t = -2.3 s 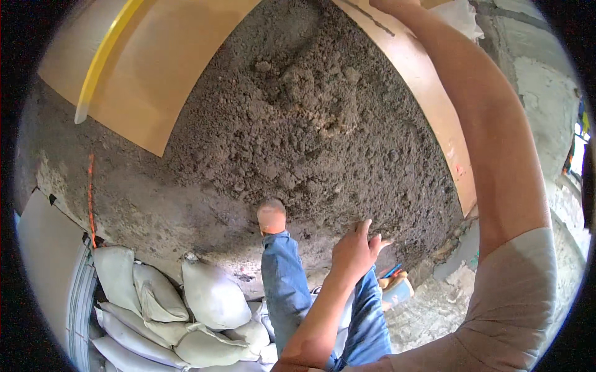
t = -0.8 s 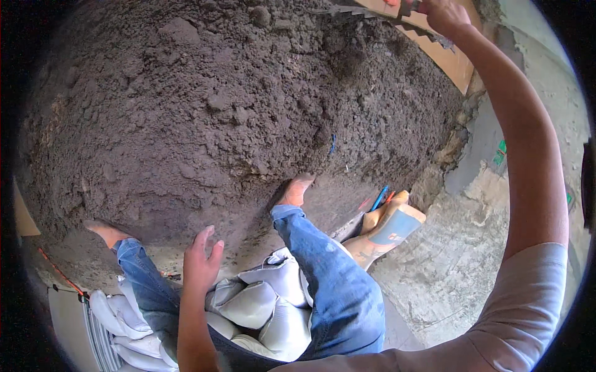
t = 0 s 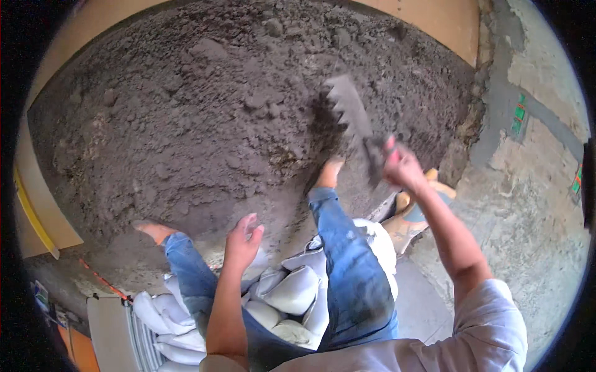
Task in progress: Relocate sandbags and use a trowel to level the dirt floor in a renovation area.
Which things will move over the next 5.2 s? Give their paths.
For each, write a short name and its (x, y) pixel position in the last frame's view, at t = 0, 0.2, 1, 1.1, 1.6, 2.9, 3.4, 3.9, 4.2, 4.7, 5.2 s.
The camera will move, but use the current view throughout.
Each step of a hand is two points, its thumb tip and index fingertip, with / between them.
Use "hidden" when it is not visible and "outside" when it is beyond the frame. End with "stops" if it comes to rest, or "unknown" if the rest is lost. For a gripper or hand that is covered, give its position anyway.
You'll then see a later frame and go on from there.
notched steel trowel with red handle: (359, 128) (337, 190) (323, 127) (310, 189) (336, 129) (310, 111) (298, 159) (199, 115) (249, 197) (149, 155) (213, 217)
left hand: (262, 228)/(255, 216) (253, 229)/(247, 218) (252, 229)/(248, 217) (249, 229)/(246, 217) (251, 229)/(248, 218) (250, 227)/(250, 217) (240, 229)/(244, 218) (215, 226)/(223, 222) (169, 235)/(178, 229) (138, 249)/(143, 242) (132, 256)/(134, 249)
right hand: (389, 160)/(389, 156) (344, 228)/(343, 218) (332, 154)/(332, 159) (318, 214)/(317, 217) (332, 149)/(334, 152) (312, 139)/(316, 142) (302, 183)/(308, 179) (214, 141)/(230, 143) (259, 220)/(263, 207) (165, 178)/(175, 171) (225, 236)/(223, 218)

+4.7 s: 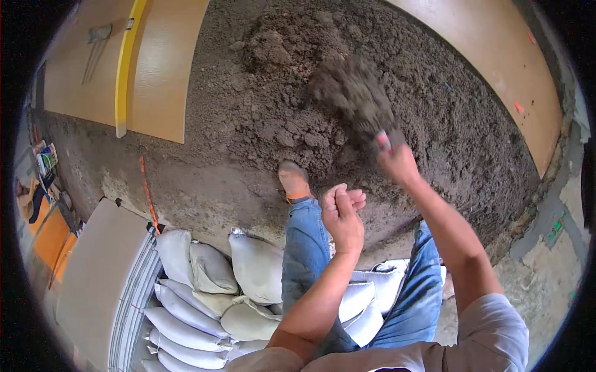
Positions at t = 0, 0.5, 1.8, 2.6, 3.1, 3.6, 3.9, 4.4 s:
notched steel trowel with red handle: (374, 123) (384, 202) (429, 169) (400, 99) (280, 64) (299, 131) (353, 175) (241, 134)
left hand: (343, 191)/(348, 187) (329, 194)/(333, 189) (333, 194)/(334, 194) (324, 187)/(326, 187) (288, 185)/(293, 187) (281, 224)/(284, 224) (268, 251)/(272, 249) (221, 213)/(224, 205)
right hand: (383, 150)/(387, 150) (389, 221)/(392, 207) (427, 191)/(435, 193) (384, 136)/(385, 137) (269, 90)/(275, 91) (301, 161)/(311, 158) (339, 210)/(348, 205) (243, 155)/(248, 151)

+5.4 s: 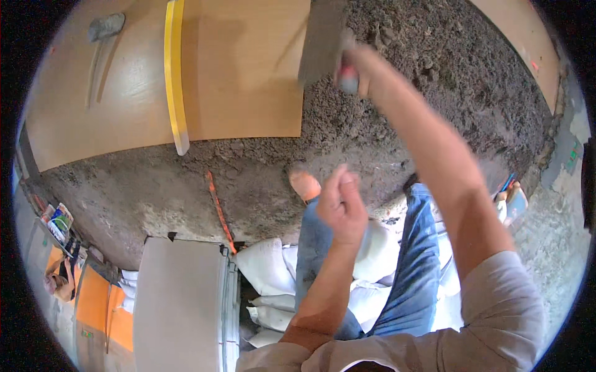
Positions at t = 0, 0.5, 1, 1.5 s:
notched steel trowel with red handle: (328, 42) (328, 161) (357, 91) (374, 59)
left hand: (363, 177)/(360, 167) (335, 209)/(330, 198) (349, 204)/(346, 194) (363, 191)/(356, 182)
right hand: (350, 42)/(345, 55) (337, 187)/(341, 190) (331, 120)/(337, 115) (348, 81)/(351, 74)

